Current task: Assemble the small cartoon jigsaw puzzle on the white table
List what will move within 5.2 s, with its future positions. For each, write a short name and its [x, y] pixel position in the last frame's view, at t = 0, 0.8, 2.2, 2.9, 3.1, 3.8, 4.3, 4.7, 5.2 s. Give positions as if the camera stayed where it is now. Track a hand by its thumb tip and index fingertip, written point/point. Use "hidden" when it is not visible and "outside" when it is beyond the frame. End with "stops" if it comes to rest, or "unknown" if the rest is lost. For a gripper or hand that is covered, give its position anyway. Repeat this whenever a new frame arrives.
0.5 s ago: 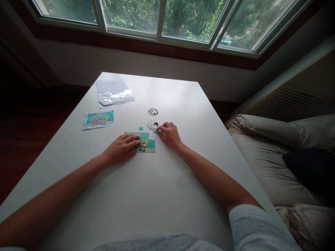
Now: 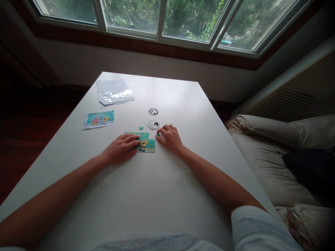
teal jigsaw piece: hidden hidden hidden [161, 132] [160, 134] [155, 138] stops
right hand: [157, 137]/[158, 134] [158, 137]/[157, 134] [161, 131]/[160, 132] [162, 134]/[161, 132] [161, 134]/[161, 134] [157, 137]/[156, 137] [157, 137]/[156, 137] [167, 127]/[164, 127] [167, 132]/[167, 130]

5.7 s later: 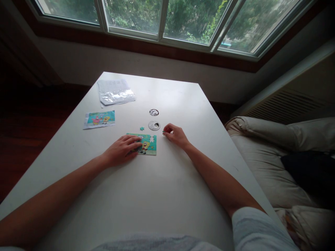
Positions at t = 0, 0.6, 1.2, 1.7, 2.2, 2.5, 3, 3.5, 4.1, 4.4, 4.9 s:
teal jigsaw piece: [164, 133] [155, 138] [155, 138] [155, 138] [154, 138] [154, 138] [155, 139] [155, 138] hidden hidden hidden
teal jigsaw piece: [142, 128] [142, 128] [142, 128] [142, 128] [142, 128] [142, 128] [142, 128] [142, 128] [142, 128] [143, 128] [149, 131]
left hand: [137, 152]/[144, 146] [139, 154]/[146, 148] [140, 154]/[147, 148] [140, 154]/[146, 148] [139, 154]/[144, 148] [144, 152]/[150, 146] [151, 150]/[156, 142] [151, 150]/[156, 142] [140, 140]/[141, 139] stops
right hand: [164, 133]/[164, 132] [156, 138]/[156, 137] [156, 138]/[155, 138] [156, 137]/[155, 138] [156, 140]/[155, 138] [155, 140]/[155, 139] [156, 139]/[155, 137] [160, 137]/[156, 138] [145, 129]/[141, 128] [144, 129]/[141, 128] [150, 131]/[150, 130]

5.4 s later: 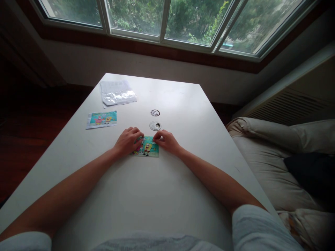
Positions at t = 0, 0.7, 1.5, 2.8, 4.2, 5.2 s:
small cartoon jigsaw puzzle: [144, 146] [144, 146] [144, 146] [144, 146] [145, 146] [182, 130]
left hand: [142, 139]/[144, 137] [143, 140]/[144, 137] [143, 140]/[144, 137] [147, 145]/[151, 142] [149, 146]/[155, 142] [128, 129]/[127, 122]
right hand: [155, 140]/[155, 140] [156, 141]/[156, 141] [156, 141]/[153, 139] [159, 147]/[153, 142] [158, 147]/[152, 143] [186, 133]/[183, 128]

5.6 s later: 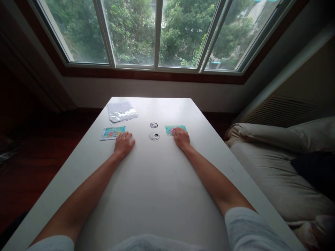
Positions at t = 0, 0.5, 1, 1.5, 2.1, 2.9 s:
left hand: [134, 139]/[132, 134] [137, 142]/[136, 135] [143, 148]/[143, 138] [147, 151]/[148, 137] [149, 149]/[149, 136] unknown
right hand: [175, 132]/[174, 129] [171, 133]/[173, 129] [154, 147]/[153, 139] [152, 150]/[152, 137] unknown

